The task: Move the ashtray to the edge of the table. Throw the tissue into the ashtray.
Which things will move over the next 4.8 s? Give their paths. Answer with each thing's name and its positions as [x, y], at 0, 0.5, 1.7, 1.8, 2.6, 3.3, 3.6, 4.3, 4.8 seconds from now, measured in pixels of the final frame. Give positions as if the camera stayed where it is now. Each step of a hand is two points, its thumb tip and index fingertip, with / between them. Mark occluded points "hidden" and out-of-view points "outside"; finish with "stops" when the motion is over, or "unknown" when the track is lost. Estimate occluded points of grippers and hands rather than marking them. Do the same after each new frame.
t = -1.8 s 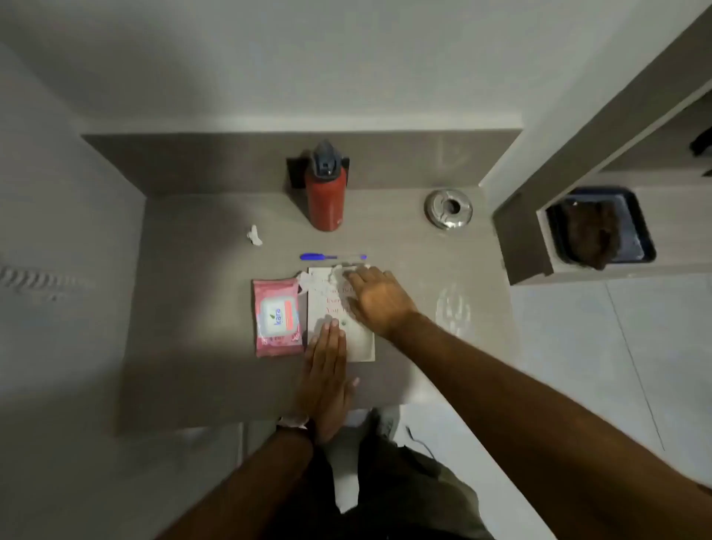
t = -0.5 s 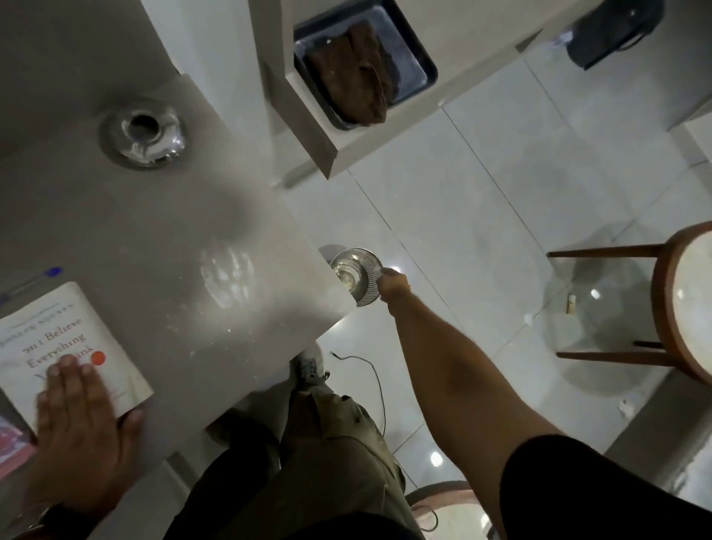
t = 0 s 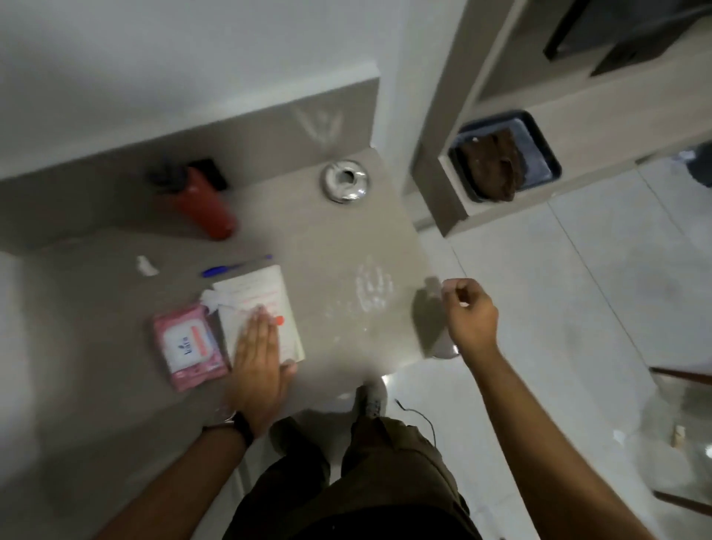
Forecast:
crumpled white tissue scrap: [210, 298] [206, 301] [488, 325] [481, 324] hidden hidden hidden hidden hidden
small twisted white tissue: [147, 266] [147, 266] [147, 266] [147, 266] [147, 266] [187, 267] [211, 268] hidden hidden
left hand: [290, 361]/[269, 323] [275, 381]/[252, 345] [378, 323]/[366, 283] [375, 319]/[358, 282] [277, 346]/[257, 306] [206, 433]/[181, 398] [271, 345]/[265, 314] [456, 329]/[456, 284] [330, 324]/[323, 290]
right hand: [448, 291]/[444, 288] [206, 310]/[200, 294] [490, 332]/[489, 329] [485, 329]/[485, 327] [374, 278]/[370, 272] [149, 284]/[136, 262] [214, 274]/[208, 265] [502, 322]/[500, 323] [510, 306]/[503, 303]

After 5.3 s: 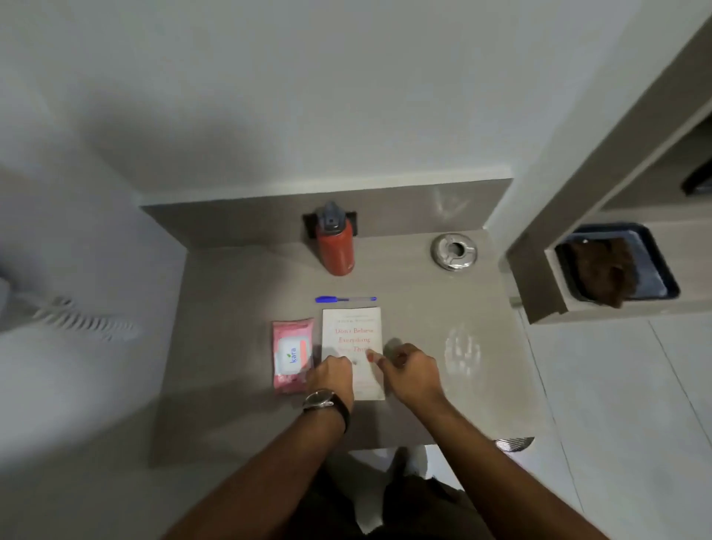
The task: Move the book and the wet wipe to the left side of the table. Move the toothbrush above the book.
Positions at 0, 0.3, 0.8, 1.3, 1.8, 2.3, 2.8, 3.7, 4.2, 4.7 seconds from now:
white paperback book: [353, 351] [349, 352] [277, 370] [146, 388] [98, 395] stops
pink wet wipes pack: [293, 355] [293, 355] [293, 355] [293, 355] [289, 342] [274, 343] [175, 371] [163, 376] stops
blue capped pen (toothbrush): [346, 298] [346, 298] [346, 298] [346, 298] [346, 298] [346, 298] [346, 298] [304, 312] [160, 334] [98, 333]
left hand: [340, 379]/[340, 376] [340, 381]/[335, 377] [278, 367]/[268, 363] [183, 405]/[165, 394] [209, 392]/[210, 380] [254, 376]/[255, 360] [181, 405]/[155, 392] [264, 348]/[266, 314] [238, 439]/[234, 398] [208, 402]/[214, 369]
right hand: [372, 354]/[386, 365] [365, 368]/[374, 363] [309, 370]/[320, 380] [201, 397]/[209, 379] [266, 355]/[274, 359] [276, 372]/[284, 367] [187, 397]/[191, 390] [345, 313]/[347, 295] [227, 330]/[225, 306] [314, 284]/[337, 267]

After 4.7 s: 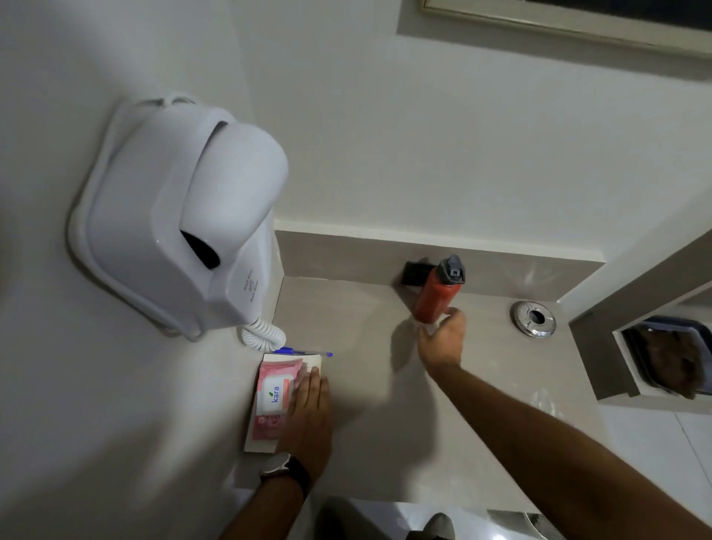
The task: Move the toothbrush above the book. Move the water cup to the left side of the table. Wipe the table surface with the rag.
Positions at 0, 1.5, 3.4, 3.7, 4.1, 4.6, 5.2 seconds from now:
red water bottle: [438, 292] [303, 266] [304, 274] stops
round steel ashtray: [534, 320] [534, 320] [295, 329] [307, 326] stops
brown rag: [673, 360] [673, 360] [673, 360] [673, 360] [673, 360] [673, 360] [663, 343]
left hand: [313, 428]/[313, 395] [327, 357]/[314, 319] unknown
right hand: [425, 328]/[446, 315] [293, 289]/[315, 263] [316, 341]/[310, 331] [328, 344]/[317, 325] [421, 364]/[411, 345] [649, 367]/[655, 361] [686, 360]/[708, 357]

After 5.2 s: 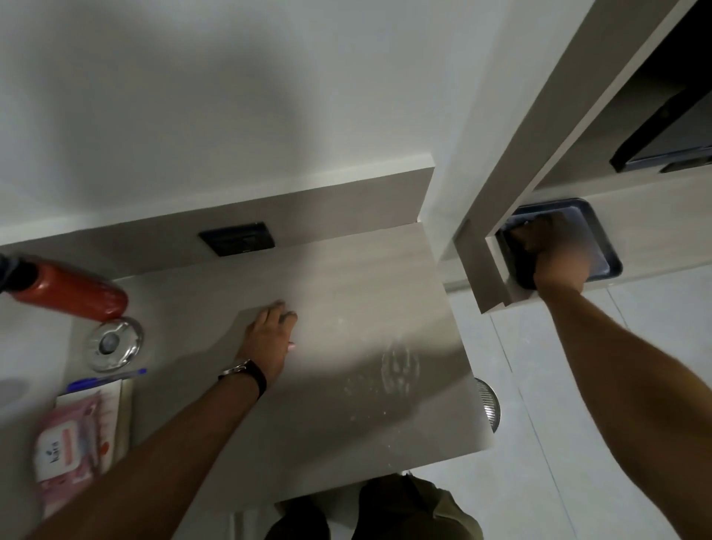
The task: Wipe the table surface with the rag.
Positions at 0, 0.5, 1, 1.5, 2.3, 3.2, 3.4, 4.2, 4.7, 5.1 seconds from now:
brown rag: [536, 236] [417, 343] [294, 333] [322, 353] [317, 424] [204, 392] [185, 410] [232, 280] [417, 334] [416, 412]
left hand: [286, 348]/[292, 320] [209, 380]/[222, 334] [163, 395]/[176, 343] [158, 403]/[177, 347] [166, 386]/[207, 342] [164, 367]/[192, 336] [135, 347]/[170, 320] [199, 384]/[188, 341] [306, 377]/[303, 336] [386, 405]/[412, 377]
right hand: [549, 255]/[573, 245] [433, 365]/[435, 326] [260, 376]/[283, 333] [316, 380]/[326, 353] [318, 467]/[325, 426] [182, 441]/[193, 402] [175, 466]/[171, 431] [215, 305]/[220, 283] [400, 363]/[417, 337] [417, 438]/[421, 388]

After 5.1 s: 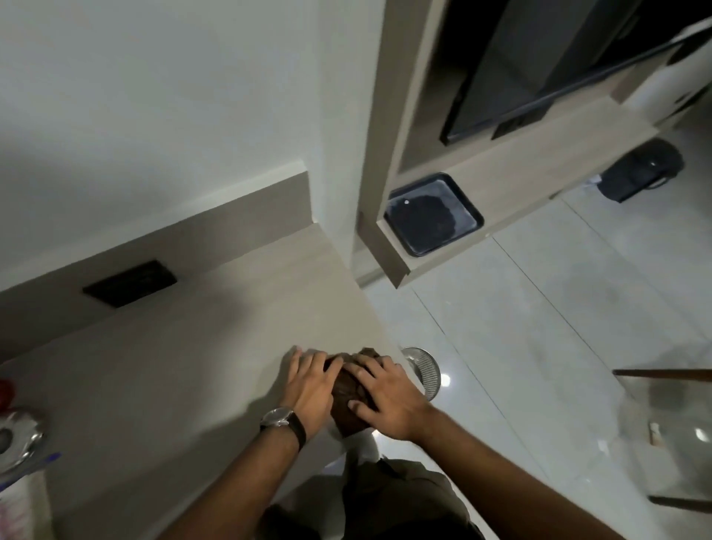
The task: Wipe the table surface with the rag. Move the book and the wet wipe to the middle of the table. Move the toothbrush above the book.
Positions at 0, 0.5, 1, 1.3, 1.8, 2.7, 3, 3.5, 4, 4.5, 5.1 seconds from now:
white paperback book: [24, 512] [24, 512] [24, 512] [24, 512] [24, 512] outside outside [222, 404] [218, 418] [219, 425] [221, 425]
pink wet wipes pack: outside outside outside outside outside outside outside [114, 457] [126, 463] [133, 463] [139, 475]
brown rag: [352, 390] [395, 360] [418, 211] [413, 222] [425, 221] stops
left hand: [323, 393]/[340, 360] [373, 340]/[397, 326] [413, 257]/[416, 219] [400, 269]/[405, 232] [160, 405]/[149, 377] outside outside [152, 469]/[98, 474] [165, 467]/[105, 479] [168, 473]/[114, 478] outside
right hand: [355, 410]/[349, 367] [414, 363]/[404, 337] [441, 216]/[434, 196] [435, 229]/[422, 204] [323, 337]/[321, 325] outside outside/[70, 535] [241, 404]/[245, 393] [232, 413]/[244, 403] [233, 424]/[246, 407] [229, 414]/[231, 381]

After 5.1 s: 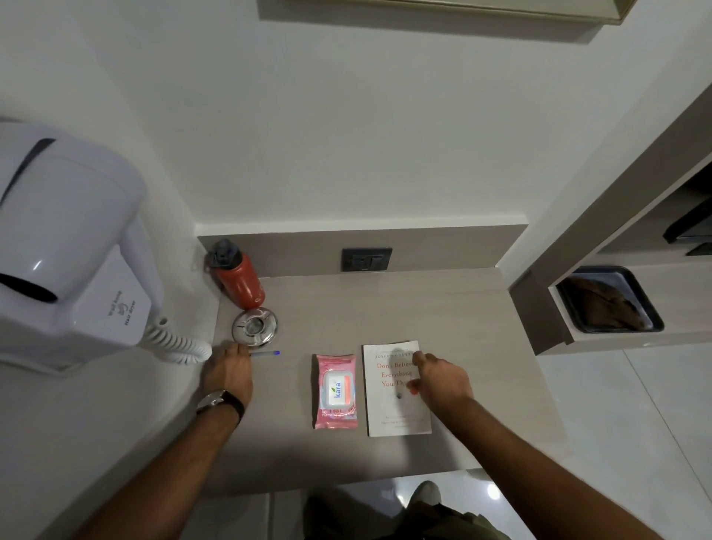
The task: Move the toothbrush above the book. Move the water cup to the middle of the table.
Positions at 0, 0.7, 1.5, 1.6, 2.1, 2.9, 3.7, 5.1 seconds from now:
blue capped pen (toothbrush): [254, 353] [267, 357] [383, 335] stops
red water bottle: [236, 276] [236, 276] [236, 276] [236, 276] [236, 276] [242, 262] [383, 279] [382, 287]
round steel ashtray: [255, 326] [255, 326] [255, 326] [255, 326] [255, 326] [255, 326] [255, 326] [279, 323]
left hand: [236, 366]/[239, 351] [252, 377]/[248, 378] [373, 334]/[372, 328] [374, 336]/[373, 328] [357, 318]/[350, 304] [272, 268]/[233, 261] [405, 297]/[379, 269] [308, 347]/[281, 324]
right hand: [414, 382]/[419, 358] [422, 392]/[415, 366] [428, 398]/[416, 382] [430, 400]/[417, 383] [436, 379]/[437, 362] [408, 403]/[414, 393] [419, 412]/[414, 389] [422, 410]/[417, 392]

